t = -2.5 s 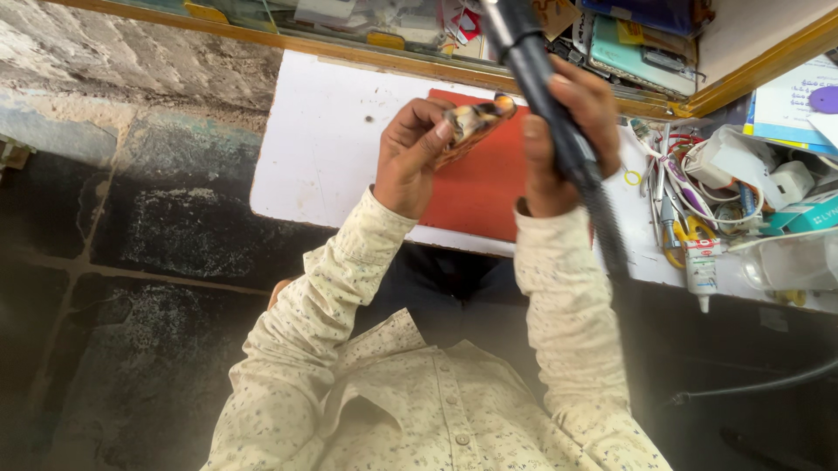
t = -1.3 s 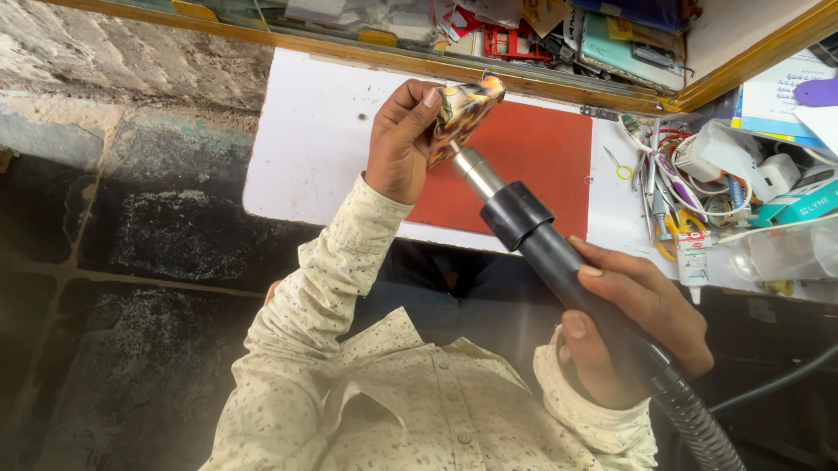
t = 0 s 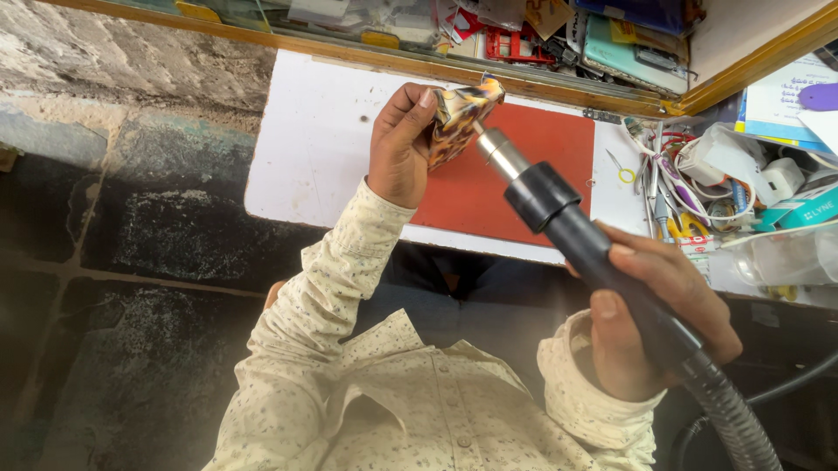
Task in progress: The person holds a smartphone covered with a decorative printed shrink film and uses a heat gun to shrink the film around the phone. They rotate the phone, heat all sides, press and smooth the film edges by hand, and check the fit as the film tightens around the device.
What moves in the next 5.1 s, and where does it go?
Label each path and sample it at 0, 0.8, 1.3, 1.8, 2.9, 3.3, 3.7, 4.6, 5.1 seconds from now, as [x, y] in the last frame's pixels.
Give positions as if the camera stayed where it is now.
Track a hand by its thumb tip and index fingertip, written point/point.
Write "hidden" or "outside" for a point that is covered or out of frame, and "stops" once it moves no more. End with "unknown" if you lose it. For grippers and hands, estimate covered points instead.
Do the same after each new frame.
smartphone wrapped in printed film: [461, 119] [455, 117] [455, 115] [454, 115] [454, 115] [454, 115] [453, 114] [449, 132] [448, 131]
black heat gun with hose: [580, 243] [560, 246] [554, 237] [573, 234] [541, 237] [556, 235] [557, 236] [492, 56] [485, 67]
left hand: [423, 94]/[434, 104] [404, 87]/[428, 87] [375, 81]/[426, 102] [393, 91]/[423, 106] [392, 91]/[421, 104] [393, 90]/[421, 105] [391, 90]/[421, 104] [437, 116]/[439, 114] [441, 111]/[446, 110]
right hand: [601, 298]/[627, 252] [573, 293]/[597, 250] [561, 289]/[592, 243] [583, 288]/[611, 239] [561, 286]/[585, 240] [565, 285]/[592, 238] [567, 286]/[593, 242] [456, 107]/[495, 74] [454, 112]/[488, 90]

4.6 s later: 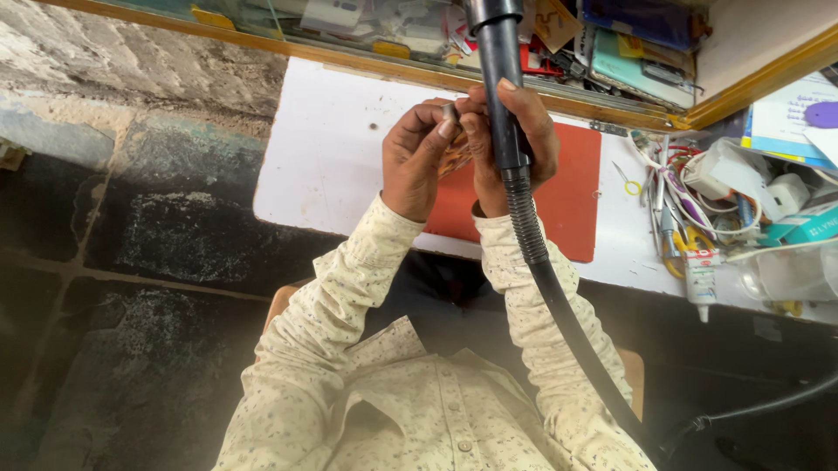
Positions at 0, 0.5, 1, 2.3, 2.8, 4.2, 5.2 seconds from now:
smartphone wrapped in printed film: [457, 141] [456, 140] [458, 141] [471, 137] [465, 140] [502, 153] [496, 170]
black heat gun with hose: [503, 68] [495, 79] [476, 95] [495, 72] [495, 70] [697, 324] [635, 326]
left hand: [445, 125]/[447, 123] [449, 120]/[453, 119] [451, 117]/[457, 119] [466, 134]/[467, 138] [477, 153]/[473, 130] [509, 182]/[502, 163] [499, 201]/[496, 172]
right hand: [466, 117]/[505, 85] [463, 121]/[498, 101] [469, 132]/[500, 100] [491, 117]/[515, 70] [489, 115]/[514, 67] [734, 391]/[782, 350] [647, 365]/[671, 317]

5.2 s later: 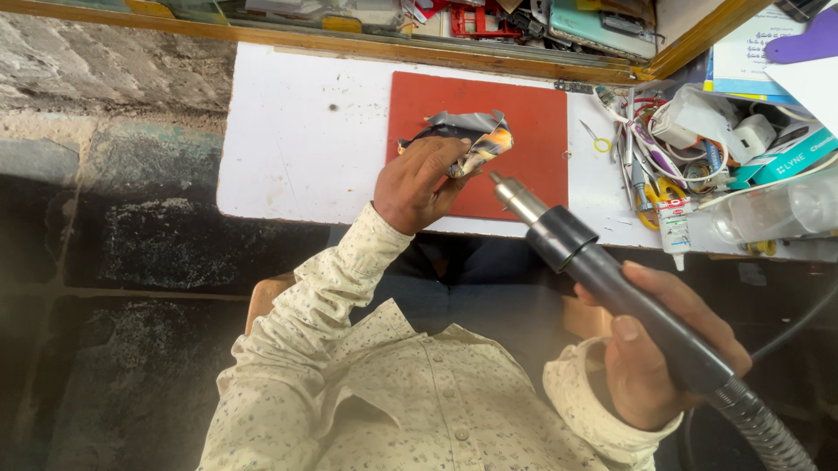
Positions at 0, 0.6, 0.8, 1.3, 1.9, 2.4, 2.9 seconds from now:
smartphone wrapped in printed film: [465, 141] [464, 140] [463, 140] [463, 139] [462, 137] [459, 133] [458, 110]
black heat gun with hose: [610, 280] [601, 271] [602, 271] [590, 271] [582, 267] [602, 261] [658, 259]
left hand: [473, 173]/[464, 142] [469, 175]/[458, 140] [467, 174]/[457, 139] [470, 174]/[456, 140] [463, 171]/[451, 138] [453, 160]/[469, 141] [441, 141]/[477, 103]
right hand: [624, 316]/[644, 267] [617, 305]/[635, 262] [620, 299]/[635, 257] [609, 298]/[625, 254] [601, 296]/[610, 255] [616, 288]/[627, 243] [681, 295]/[689, 254]

